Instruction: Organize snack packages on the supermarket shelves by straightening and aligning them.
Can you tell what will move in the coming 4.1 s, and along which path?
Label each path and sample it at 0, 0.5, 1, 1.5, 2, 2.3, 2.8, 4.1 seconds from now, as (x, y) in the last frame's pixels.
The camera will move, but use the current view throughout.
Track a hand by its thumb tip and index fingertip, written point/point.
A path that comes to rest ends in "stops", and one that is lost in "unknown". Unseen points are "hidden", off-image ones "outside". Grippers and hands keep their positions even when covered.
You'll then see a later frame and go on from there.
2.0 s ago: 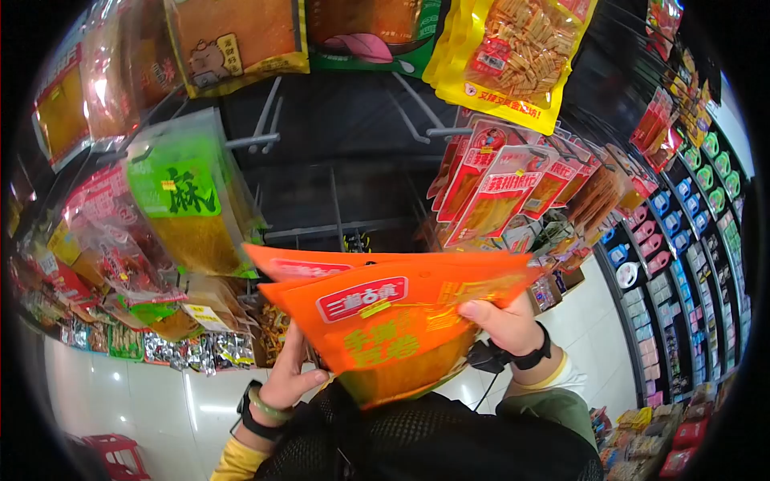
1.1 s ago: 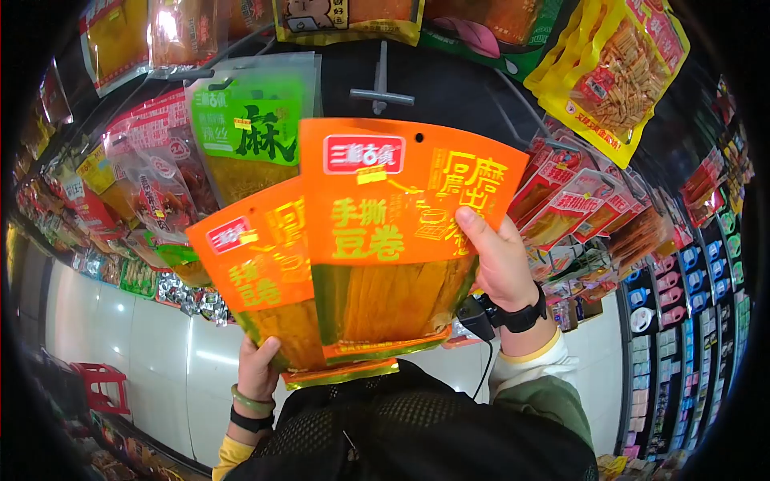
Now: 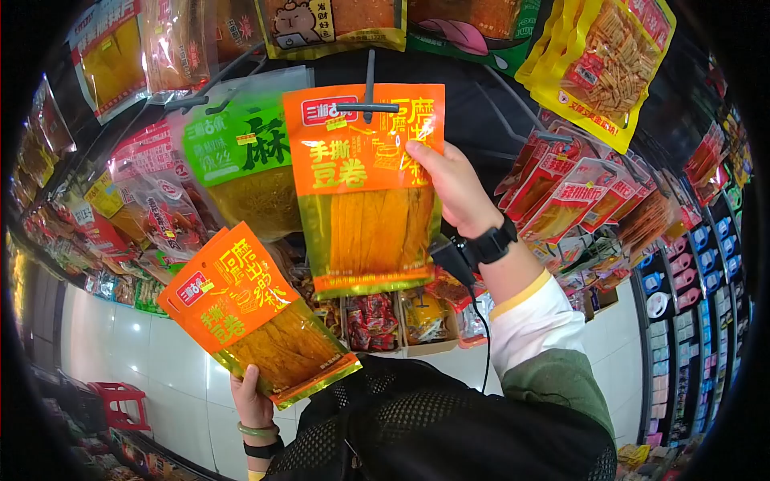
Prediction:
orange tofu roll packet: (367, 190) (360, 98) stops
orange tofu roll packet: (261, 315) (276, 309) (347, 303) (383, 235) (379, 226) (380, 225) (379, 209) (405, 110)
orange tofu roll packet: hidden (220, 237) (253, 276) (273, 311) (274, 308) (274, 309) (272, 311) (365, 219)
left hand: (252, 365)/(247, 345) (257, 363)/(250, 341) (294, 347)/(305, 325) (255, 351)/(267, 332) (256, 349)/(268, 330) (256, 348)/(268, 330) (254, 351)/(265, 332) (289, 347)/(303, 325)
right hand: (414, 145)/(394, 142) (441, 169)/(472, 134) (386, 293)/(372, 272) (446, 227)/(427, 206) (440, 199)/(421, 180) (451, 193)/(427, 174) (443, 175)/(420, 160) (436, 166)/(407, 158)

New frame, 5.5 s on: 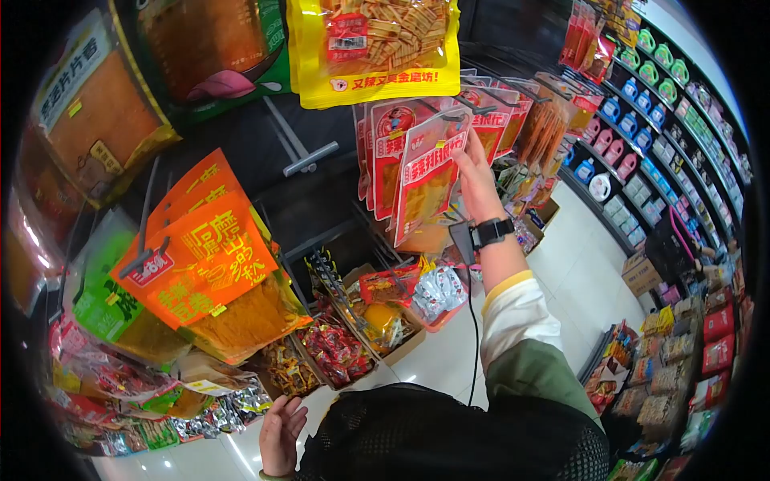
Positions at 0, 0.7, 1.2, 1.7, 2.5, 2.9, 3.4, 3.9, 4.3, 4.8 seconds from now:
red spicy strip packet: (427, 178) (433, 171) (425, 168) (429, 184) (419, 176) (426, 180) (433, 178) (434, 164) (473, 196) (476, 285)
left hand: (272, 415)/(283, 398) (271, 393)/(279, 379) (341, 399)/(342, 384) (359, 403)/(356, 389) (365, 411)/(361, 397) (360, 414)/(357, 400) (358, 407)/(356, 395) (358, 404)/(358, 392) (353, 407)/(352, 394) (428, 367)/(349, 319)
right hand: (456, 150)/(463, 123) (456, 147)/(448, 134) (462, 116)/(438, 112) (440, 136)/(427, 129) (448, 91)/(412, 91) (424, 111)/(408, 109) (452, 114)/(435, 109) (452, 137)/(437, 130) (486, 140)/(469, 134) (490, 227)/(468, 216)

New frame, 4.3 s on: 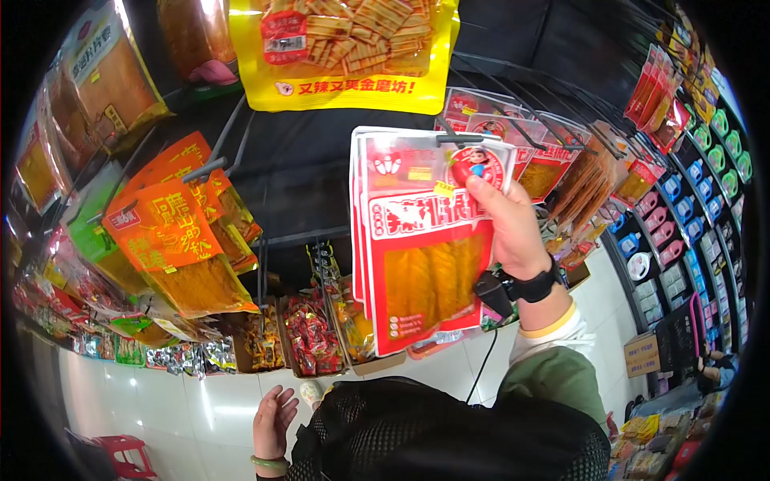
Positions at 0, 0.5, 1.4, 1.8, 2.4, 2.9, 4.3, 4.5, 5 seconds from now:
red spicy strip packet: (427, 247) (357, 363) (327, 359) (295, 367) (239, 298) (217, 285) (204, 183) stops
red spicy strip packet: hidden hidden (286, 376) (290, 373) (310, 375) (295, 377) (290, 387) (294, 389) (270, 303)
red spicy strip packet with barcode sticker: hidden hidden (278, 374) hidden hidden hidden hidden hidden (267, 386)
left hand: (269, 400)/(279, 388) (327, 401)/(280, 322) (304, 399)/(313, 373) (305, 390)/(318, 371) (289, 397)/(304, 380) (272, 398)/(287, 383) (274, 411)/(286, 391) (281, 411)/(295, 392) (262, 428)/(268, 395)
right hand: (476, 180)/(458, 169) (426, 292)/(408, 269) (341, 286)/(328, 256) (332, 288)/(320, 248) (305, 176)/(285, 176) (283, 164)/(266, 166) (298, 360)/(296, 331) (304, 367)/(301, 344) (311, 227)/(297, 214)

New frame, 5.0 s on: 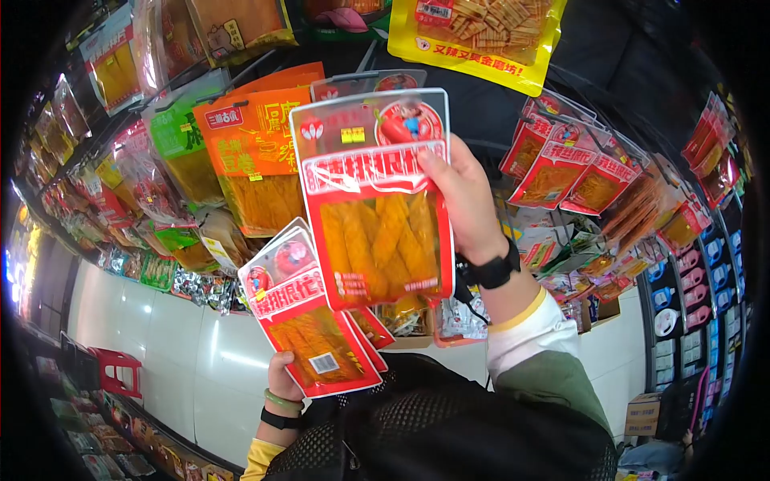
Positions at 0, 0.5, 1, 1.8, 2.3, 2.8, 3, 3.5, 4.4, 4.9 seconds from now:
red spicy strip packet: (378, 202) (368, 194) (371, 164) (372, 78) (372, 78) (372, 78) (372, 78) hidden hidden hidden
red spicy strip packet with barcode sticker: (307, 319) (296, 322) (298, 324) (346, 322) (378, 245) (379, 196) (372, 174) (354, 150) stops
red spicy strip packet: hidden hidden hidden hidden (326, 339) (325, 326) (324, 320) (288, 317) (368, 199) (366, 178)
red spicy strip packet: hidden hidden hidden hidden hidden hidden (382, 332) (332, 319) (303, 308) (299, 306)
left hand: (292, 355)/(307, 326) (281, 362)/(290, 331) (283, 362)/(294, 332) (304, 351)/(335, 330) (304, 343)/(327, 327) unknown
right hand: (425, 153)/(413, 142) (417, 137)/(404, 128) (416, 117)/(406, 114) (373, 305)/(360, 288) (413, 232)/(388, 212) (421, 142)/(401, 132) (413, 137)/(397, 129) (418, 229)/(419, 215) (412, 197)/(391, 179) (420, 137)/(394, 131)

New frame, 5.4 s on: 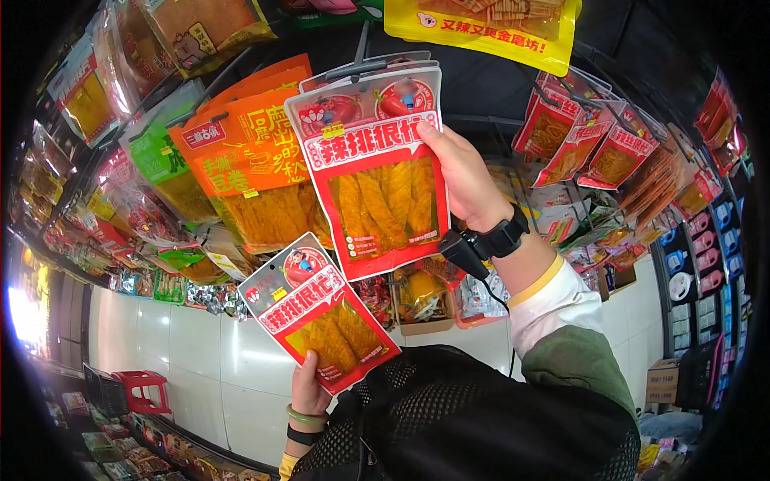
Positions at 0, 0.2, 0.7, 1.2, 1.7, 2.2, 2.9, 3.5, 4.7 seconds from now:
red spicy strip packet: (375, 174) (371, 156) (371, 156) (371, 156) hidden hidden hidden hidden hidden
red spicy strip packet: (318, 315) (314, 315) (369, 241) (372, 167) (369, 155) stops
left hand: (310, 352)/(320, 334) (307, 353)/(315, 335) (344, 350)/(349, 321) (326, 354)/(341, 329) (333, 356)/(348, 335) (332, 362)/(348, 342) (332, 372)/(347, 351) (277, 378)/(282, 361) (207, 376)/(217, 367)
right hand: (426, 122)/(400, 120) (436, 145)/(431, 126) (410, 217)/(385, 213) (416, 102)/(388, 109) (407, 100)/(386, 104) (429, 122)/(446, 84) (366, 259)/(351, 239) (366, 317)/(353, 300) (280, 225)/(278, 232)

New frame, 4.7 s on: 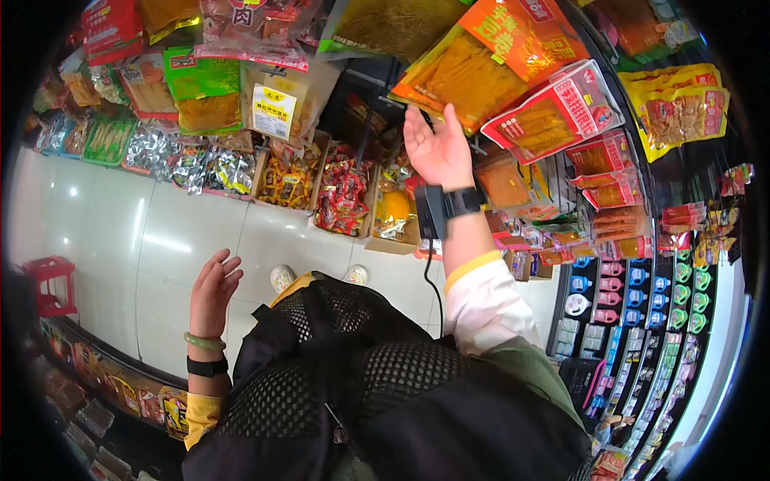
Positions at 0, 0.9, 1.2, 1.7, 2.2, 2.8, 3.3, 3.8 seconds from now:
stack of blue and yellow flat snack packets: (505, 183) (505, 183) (505, 183) (505, 183) (512, 175) (500, 171) (509, 185) (518, 222)
left hand: (217, 265)/(227, 252) (241, 234)/(253, 227) (289, 224)/(297, 220) (392, 244)/(385, 240) (426, 258)/(418, 253) (427, 267)/(418, 263) (432, 262)/(421, 259) (437, 258)/(427, 255)
right hand: (452, 107)/(429, 109) (463, 215)/(455, 212) (498, 247)/(494, 245) (536, 204)/(538, 200) (550, 188)/(553, 174) (542, 175)/(540, 172) (549, 190)/(546, 186) (558, 215)/(555, 210)

